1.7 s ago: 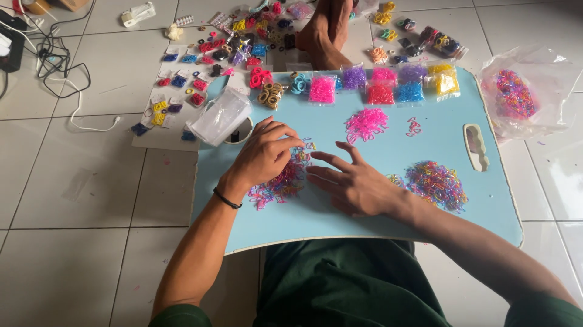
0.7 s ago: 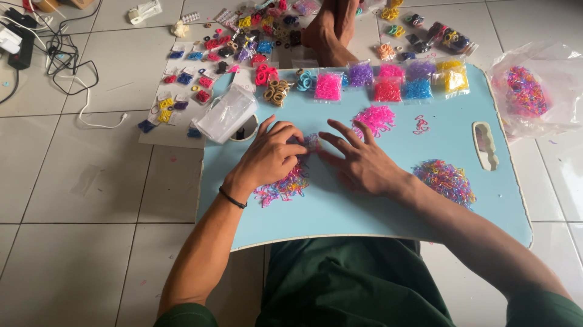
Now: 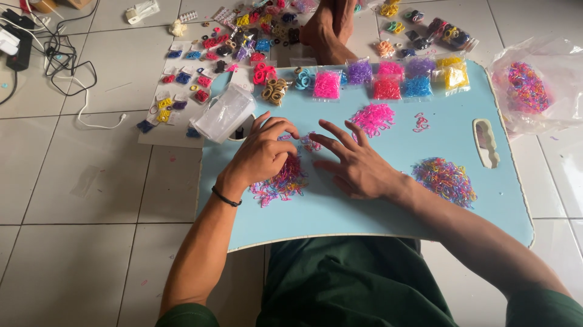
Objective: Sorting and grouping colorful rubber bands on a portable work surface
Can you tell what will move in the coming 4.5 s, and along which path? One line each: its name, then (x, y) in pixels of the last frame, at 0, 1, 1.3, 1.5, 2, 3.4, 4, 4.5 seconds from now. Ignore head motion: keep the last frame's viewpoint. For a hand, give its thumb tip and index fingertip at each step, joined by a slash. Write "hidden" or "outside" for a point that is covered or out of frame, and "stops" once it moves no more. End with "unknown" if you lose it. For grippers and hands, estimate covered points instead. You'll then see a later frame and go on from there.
left hand: (281, 148)/(292, 158) (283, 152)/(293, 157) (286, 154)/(296, 154) (285, 154)/(298, 154) (292, 157)/(300, 154) (301, 161)/(305, 156) (301, 163)/(309, 159) (308, 160)/(309, 159)
right hand: (339, 176)/(315, 164) (321, 178)/(313, 170) (353, 150)/(343, 134) (364, 131)/(358, 110) (336, 164)/(335, 155) (327, 173)/(323, 169) (326, 173)/(323, 169) (336, 153)/(331, 147)

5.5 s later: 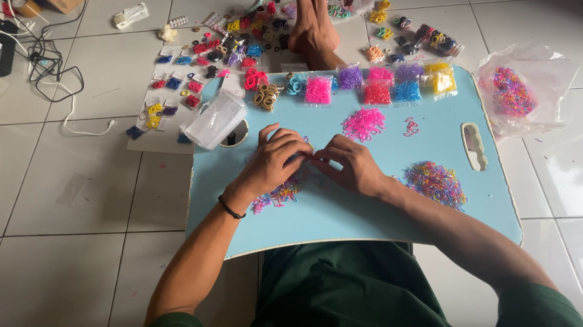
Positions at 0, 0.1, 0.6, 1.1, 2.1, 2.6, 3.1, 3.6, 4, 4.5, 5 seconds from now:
left hand: (304, 157)/(308, 154) (304, 156)/(308, 154) (295, 161)/(300, 157) (296, 167)/(300, 163) (296, 172)/(299, 166) (293, 157)/(295, 155) (291, 164)/(301, 161) (295, 157)/(300, 150) (306, 166)/(310, 158) (313, 170)/(316, 158) (302, 161)/(301, 156)
right hand: (316, 161)/(316, 159) (319, 159)/(319, 157) (319, 175)/(314, 174) (322, 176)/(315, 173) (326, 172)/(326, 172) (329, 160)/(325, 160) (332, 160)/(328, 161) (332, 160)/(330, 163) (399, 125)/(380, 125) (395, 110)/(392, 77) (351, 149)/(342, 144)

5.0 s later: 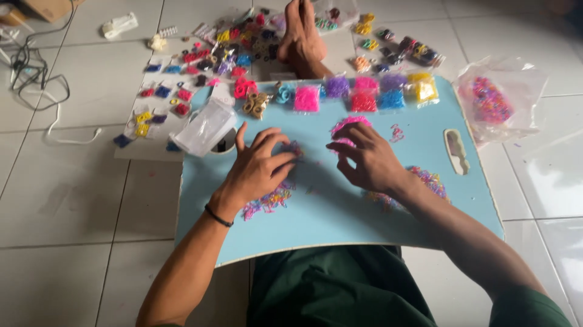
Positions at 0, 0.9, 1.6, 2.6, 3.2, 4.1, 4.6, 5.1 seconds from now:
left hand: (292, 165)/(291, 160) (277, 164)/(276, 163) (276, 163)/(273, 161) (298, 168)/(301, 164) (309, 174)/(313, 161) (295, 167)/(298, 150) (297, 177)/(303, 167) (295, 175)/(301, 168)
right hand: (339, 152)/(330, 148) (339, 158)/(330, 158) (349, 146)/(332, 130) (315, 179)/(314, 168) (312, 177)/(312, 174) (369, 144)/(360, 121) (381, 154)/(383, 105) (365, 173)/(357, 129)

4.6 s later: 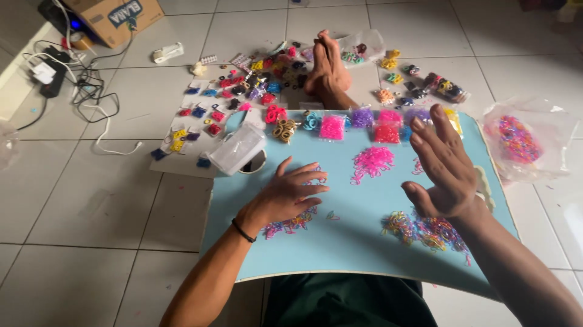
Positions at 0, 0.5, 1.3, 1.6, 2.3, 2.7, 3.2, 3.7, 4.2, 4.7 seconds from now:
left hand: (319, 201)/(326, 192) (317, 199)/(324, 193) (306, 183)/(312, 178) (300, 182)/(300, 181) (294, 184)/(292, 182) (297, 178)/(293, 179) (300, 180)/(300, 179) (294, 176)/(290, 175) (296, 184)/(295, 180) (301, 180)/(299, 179)
right hand: (404, 185)/(407, 140) (387, 201)/(382, 160) (334, 204)/(330, 194) (332, 199)/(335, 192) (349, 152)/(369, 113) (327, 195)/(326, 188) (302, 190)/(303, 178) (350, 165)/(347, 163) (338, 178)/(337, 174) (314, 189)/(313, 181)

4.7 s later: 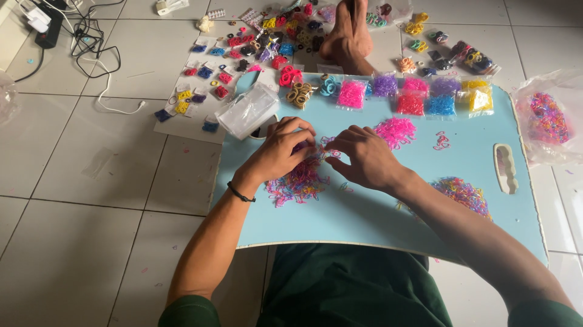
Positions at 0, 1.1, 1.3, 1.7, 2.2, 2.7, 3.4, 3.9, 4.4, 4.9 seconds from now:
left hand: (314, 150)/(312, 149) (315, 150)/(317, 145) (311, 145)/(313, 141) (310, 147)/(314, 142) (313, 150)/(316, 144) (311, 147)/(309, 145) (311, 166)/(312, 159) (321, 176)/(322, 173) (322, 177)/(327, 173) (315, 169)/(333, 169)
right hand: (329, 161)/(328, 152) (336, 149)/(333, 147) (338, 146)/(333, 142) (343, 147)/(340, 143) (361, 136)/(359, 132) (342, 176)/(340, 169) (333, 185)/(329, 177) (357, 176)/(344, 171) (363, 175)/(345, 172) (363, 170)/(351, 168)

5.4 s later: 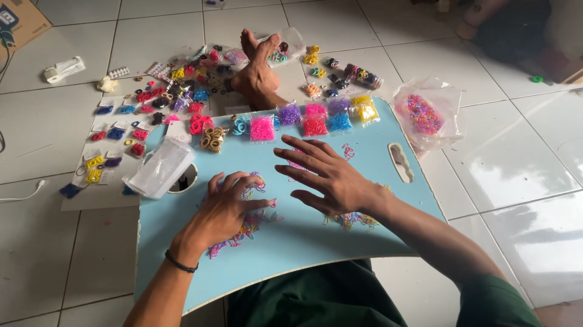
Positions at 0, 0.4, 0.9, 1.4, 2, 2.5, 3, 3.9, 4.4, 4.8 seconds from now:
pink rubber band: (273, 203) (273, 201) (268, 201) (266, 199) (275, 192) (282, 186) (284, 182) (284, 182) hidden hidden
left hand: (245, 205)/(271, 208) (245, 206)/(270, 206) (241, 201)/(268, 206) (242, 201)/(263, 205) (235, 197)/(257, 202) (234, 201)/(258, 202) (235, 204)/(263, 193) (236, 202)/(258, 194) (248, 213)/(246, 210) (249, 210)/(246, 207)
right hand: (289, 192)/(273, 170) (290, 182)/(276, 157) (291, 205)/(281, 203) (286, 206)/(279, 204) (274, 219)/(262, 210) (297, 191)/(283, 186) (292, 205)/(271, 208) (287, 217)/(278, 216) (284, 213)/(279, 210) (285, 213)/(280, 208)

